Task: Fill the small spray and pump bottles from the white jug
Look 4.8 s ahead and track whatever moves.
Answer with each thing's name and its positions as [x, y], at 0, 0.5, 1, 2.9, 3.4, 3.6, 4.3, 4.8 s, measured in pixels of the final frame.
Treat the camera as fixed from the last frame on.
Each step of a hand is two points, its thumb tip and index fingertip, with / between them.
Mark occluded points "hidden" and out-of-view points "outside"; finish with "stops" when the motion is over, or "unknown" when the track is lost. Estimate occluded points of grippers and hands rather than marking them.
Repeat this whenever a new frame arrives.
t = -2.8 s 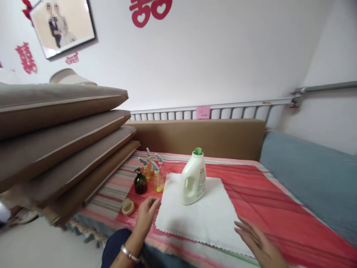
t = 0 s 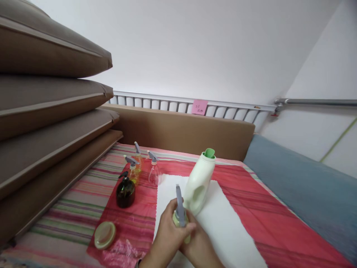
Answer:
yellow-green ribbed spray bottle: [185, 232] [188, 232] [187, 221] [185, 202] [182, 203] stops
grey trigger spray head with dip tube: [180, 208] [135, 185] [175, 207] [176, 194] [178, 194] stops
white jug with green spout: [199, 184] [199, 184] [199, 184] [249, 218] [243, 222] [240, 223] [243, 217] [245, 216]
left hand: [193, 223]/[186, 203] [148, 183]/[149, 191] [187, 216]/[183, 209] [186, 199]/[182, 191] [186, 201]/[183, 192] stops
right hand: [177, 234]/[178, 207] [184, 236]/[189, 213] [178, 231]/[184, 207] [259, 216]/[282, 240] unknown

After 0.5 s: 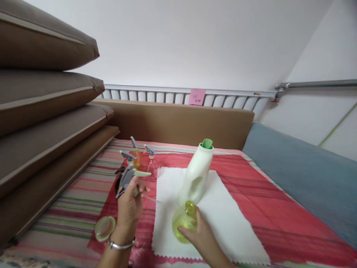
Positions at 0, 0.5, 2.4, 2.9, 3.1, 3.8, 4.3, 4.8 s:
yellow-green ribbed spray bottle: [184, 223] [183, 213] [180, 194] [178, 195] stops
grey trigger spray head with dip tube: [129, 181] [172, 199] [174, 186] [176, 186] [175, 185] [176, 185] stops
white jug with green spout: [196, 176] [196, 176] [245, 205] [239, 209] [237, 210] [240, 205] [241, 203] [241, 201]
left hand: [142, 178]/[143, 186] [184, 207]/[180, 200] [183, 190]/[180, 183] [184, 192]/[181, 183] stops
right hand: [182, 226]/[187, 203] [176, 221]/[182, 198] [255, 203]/[278, 224] unknown

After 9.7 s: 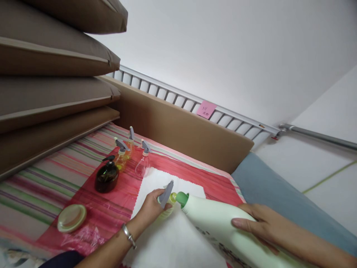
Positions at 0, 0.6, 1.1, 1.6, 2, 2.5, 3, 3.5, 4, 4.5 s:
right hand: [240, 216]/[249, 216] [231, 217]/[239, 228] [230, 215]/[239, 226] stops

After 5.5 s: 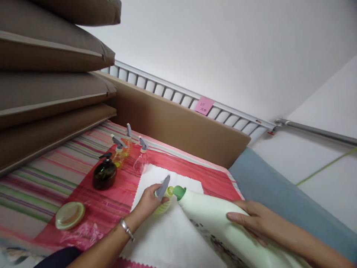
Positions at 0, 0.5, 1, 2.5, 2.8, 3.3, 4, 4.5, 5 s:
grey trigger spray head with dip tube: [163, 188] [160, 185] [160, 188] [201, 168] [208, 173] [199, 172] [217, 191] [193, 199] [192, 208]
white jug with green spout: [226, 227] [217, 209] [195, 181] [192, 178] stops
right hand: [225, 212]/[236, 225] [232, 198]/[239, 216] [201, 178]/[201, 186] [199, 166]/[200, 156] [208, 171]/[206, 160] [199, 170]/[196, 159] [219, 191]/[221, 182] [196, 200]/[195, 193] [195, 210]/[194, 203]

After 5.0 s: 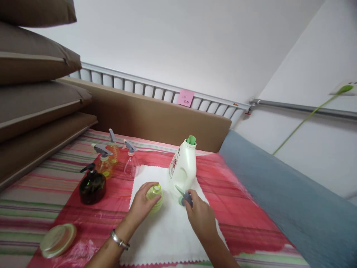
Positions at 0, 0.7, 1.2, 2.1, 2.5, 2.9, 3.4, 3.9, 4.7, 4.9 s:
yellow-green ribbed spray bottle: [155, 198] [154, 198] [154, 198] [155, 198] [154, 199] [154, 209] [144, 214] [132, 210] [139, 214] [144, 219]
grey trigger spray head with dip tube: [186, 198] [184, 192] [182, 192] [185, 202] [181, 209] [173, 197] [154, 188] [141, 184] [150, 187] [156, 191]
small translucent gasket ring: hidden hidden hidden hidden hidden hidden hidden hidden [168, 165] [168, 158]
left hand: [159, 194]/[159, 184] [159, 193]/[159, 184] [160, 193]/[160, 184] [162, 192]/[160, 184] [161, 191]/[160, 188] [160, 196]/[161, 193] [152, 204]/[154, 194] [139, 198]/[141, 192] [147, 202]/[149, 195] [154, 205]/[156, 199]
right hand: [189, 199]/[187, 193] [190, 195]/[184, 194] [188, 195]/[183, 194] [186, 203]/[185, 198] [179, 207]/[182, 207] [176, 197]/[177, 196] [158, 191]/[159, 185] [160, 190]/[157, 185] [169, 163]/[166, 164] [173, 156]/[170, 157]

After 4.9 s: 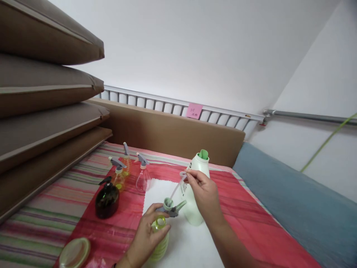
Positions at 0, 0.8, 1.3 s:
small translucent gasket ring: [183, 174] [187, 177] [180, 186]
right hand: [188, 173]/[184, 173] [194, 183]/[188, 178] [189, 192]/[183, 186]

